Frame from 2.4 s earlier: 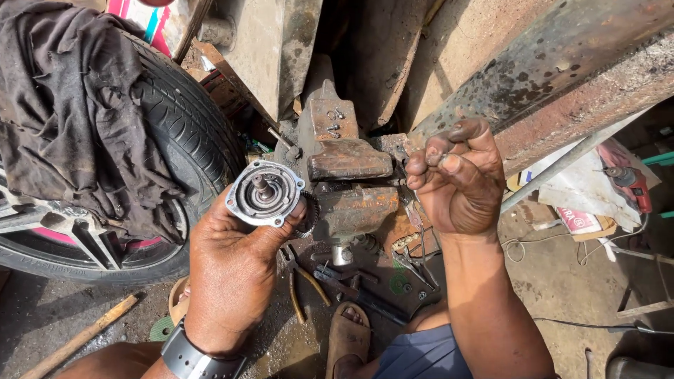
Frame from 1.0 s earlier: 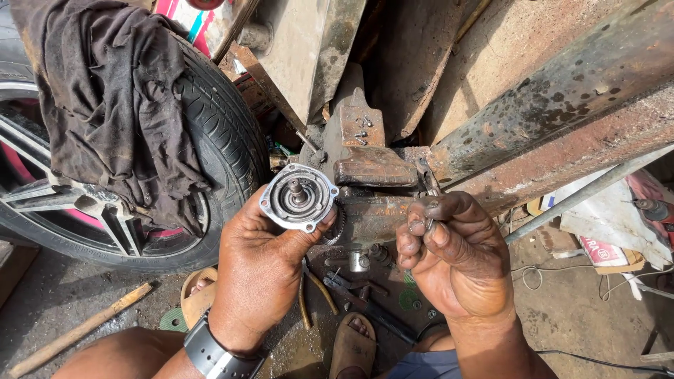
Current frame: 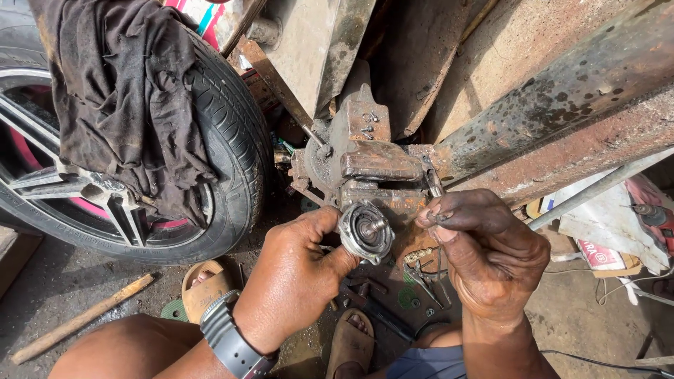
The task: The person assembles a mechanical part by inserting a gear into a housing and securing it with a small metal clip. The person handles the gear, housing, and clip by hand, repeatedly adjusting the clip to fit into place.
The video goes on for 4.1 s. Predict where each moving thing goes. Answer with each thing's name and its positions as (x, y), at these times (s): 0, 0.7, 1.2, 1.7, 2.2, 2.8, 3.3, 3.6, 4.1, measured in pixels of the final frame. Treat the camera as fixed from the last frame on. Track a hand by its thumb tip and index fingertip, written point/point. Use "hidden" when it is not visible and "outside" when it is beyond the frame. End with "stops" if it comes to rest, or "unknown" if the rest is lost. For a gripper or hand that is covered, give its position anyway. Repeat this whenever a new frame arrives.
silver bearing housing with shaft: (366, 232) (382, 252) (385, 270) (393, 261) (391, 260) (389, 266) (388, 271) (386, 275) (394, 278)
steel bevel gear: hidden hidden hidden hidden (360, 307) (361, 311) (360, 316) (360, 318) (367, 322)
left hand: (362, 241)/(351, 250) (372, 276)/(352, 273) (382, 285)/(380, 279) (387, 290)/(359, 283) (390, 293)/(364, 284) (392, 299)/(370, 289) (394, 302)/(373, 294) (392, 302)/(371, 294) (399, 308)/(373, 299)
right hand: (440, 231)/(450, 222) (400, 256)/(382, 224) (399, 274)/(349, 245) (414, 269)/(379, 231) (412, 276)/(393, 260) (412, 297)/(393, 277) (401, 288)/(397, 282) (392, 284)/(389, 286) (412, 282)/(402, 284)

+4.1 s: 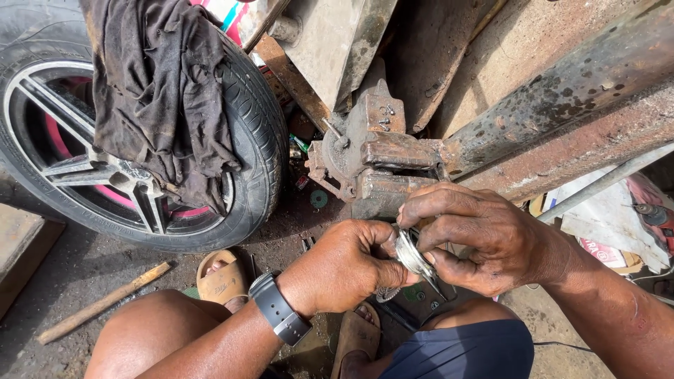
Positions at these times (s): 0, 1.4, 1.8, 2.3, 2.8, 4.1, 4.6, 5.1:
silver bearing housing with shaft: (412, 253) (408, 235) (408, 241) (409, 246) (407, 246) (427, 274) stops
steel bevel gear: (388, 292) hidden (379, 283) (382, 286) (381, 287) (401, 319) (399, 319) (392, 309)
left hand: (416, 280)/(393, 271) (410, 262)/(396, 254) (408, 270)/(388, 263) (411, 275)/(391, 268) (410, 275)/(390, 268) (421, 306)/(417, 292) (417, 310)/(424, 295) (418, 306)/(419, 290)
right hand: (432, 250)/(423, 252) (467, 217)/(472, 205) (441, 237)/(436, 232) (428, 238)/(411, 199) (425, 235)/(410, 202) (460, 295)/(447, 268) (450, 281)/(444, 227) (445, 280)/(445, 205)

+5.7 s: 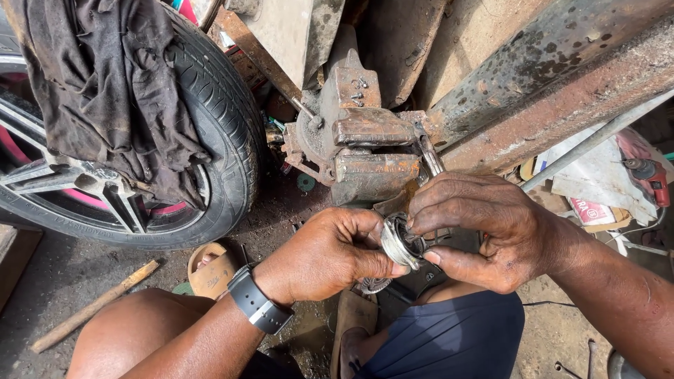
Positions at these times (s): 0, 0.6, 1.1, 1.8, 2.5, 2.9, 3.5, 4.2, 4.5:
silver bearing housing with shaft: (401, 242) (403, 241) (400, 234) (396, 228) (401, 231) (394, 223) (388, 210) (390, 210) (396, 226)
small metal clip: hidden hidden hidden hidden (421, 117) (364, 66) (363, 78) hidden hidden
left hand: (405, 273)/(389, 263) (406, 271)/(388, 264) (400, 261)/(380, 257) (399, 255)/(376, 251) (403, 259)/(381, 257) (396, 252)/(373, 250) (392, 240)/(376, 234) (393, 228)/(383, 218) (394, 229)/(383, 231)
right hand: (427, 251)/(417, 231) (417, 262)/(416, 237) (417, 231)/(415, 224) (414, 224)/(412, 225) (429, 120)/(424, 122) (372, 61)/(368, 63) (368, 72)/(372, 68) (403, 249)/(407, 187) (425, 261)/(431, 205)

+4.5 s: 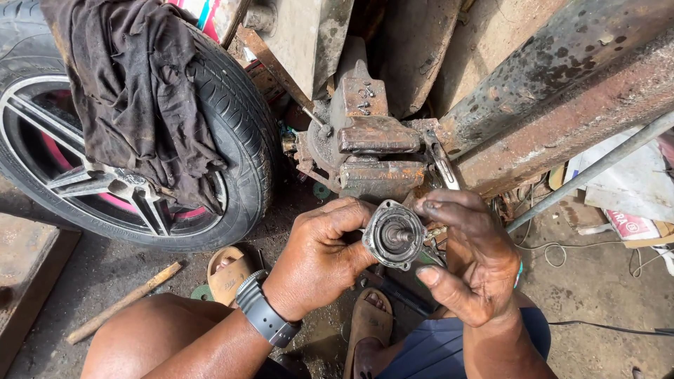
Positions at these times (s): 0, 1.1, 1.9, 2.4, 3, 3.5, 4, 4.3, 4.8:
silver bearing housing with shaft: (395, 235) (453, 328) outside outside outside (424, 358) (425, 366) (416, 361) (387, 321)
steel bevel gear: hidden (422, 369) hidden hidden outside outside outside outside (370, 360)
left hand: (392, 237)/(382, 239) (431, 331)/(455, 290) (176, 302)/(218, 302) unknown
right hand: (424, 271)/(430, 214) (443, 359)/(486, 314) outside unknown

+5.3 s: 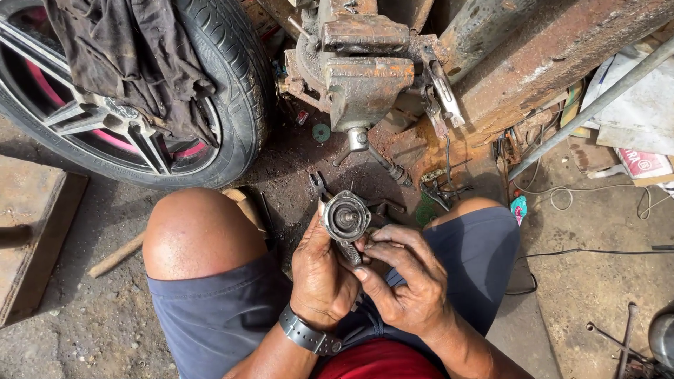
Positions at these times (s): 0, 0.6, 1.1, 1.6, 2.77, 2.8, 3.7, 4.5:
silver bearing housing with shaft: (345, 217) (338, 218) (348, 221) (349, 228) (349, 232) (348, 232) (346, 224) (352, 232)
steel bevel gear: (351, 253) (369, 236) (382, 223) (365, 228) (371, 237) (370, 237) (391, 223) (371, 234)
left hand: (326, 207)/(343, 211) (313, 211)/(327, 207) (323, 210)/(341, 209) (327, 213)/(347, 210) (332, 217)/(346, 218) (331, 216)/(346, 217) (318, 211)/(339, 216) (330, 209)/(340, 229)
right hand: (365, 266)/(371, 248) (377, 243)/(383, 234) (396, 221)/(397, 208) (376, 221)/(378, 209) (375, 257)/(377, 217) (374, 257)/(377, 215) (400, 242)/(395, 199) (378, 257)/(379, 211)

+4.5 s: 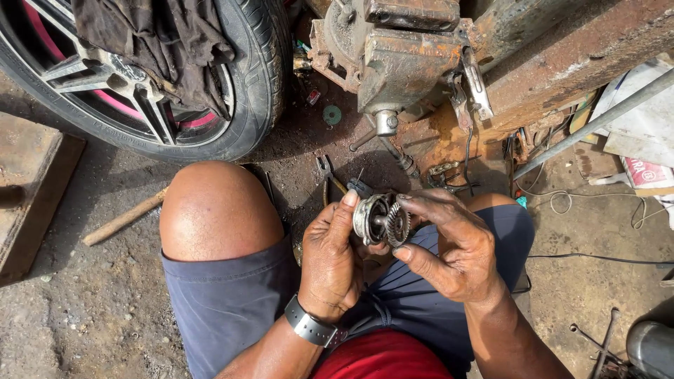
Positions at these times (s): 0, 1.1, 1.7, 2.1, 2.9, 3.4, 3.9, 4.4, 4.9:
silver bearing housing with shaft: (372, 220) (374, 230) (372, 230) (369, 221) (391, 215) (421, 224) (436, 152) (400, 163) (404, 163)
steel bevel gear: (396, 224) (384, 232) (380, 231) (376, 221) (404, 213) (428, 213) (449, 144) (402, 157) (406, 157)
left hand: (351, 195)/(360, 217) (364, 202)/(378, 216) (360, 201)/(375, 208) (352, 198)/(376, 210) (373, 212)/(384, 226) (412, 246)/(412, 240) (441, 181)/(442, 168) (408, 181)/(411, 170) (413, 182)/(414, 172)
right hand: (401, 249)/(407, 201) (386, 260)/(395, 207) (380, 258)/(392, 207) (401, 235)/(400, 210) (420, 216)/(420, 207) (447, 208)/(443, 204) (472, 138)/(471, 129) (498, 125)/(483, 107) (481, 149)/(464, 124)

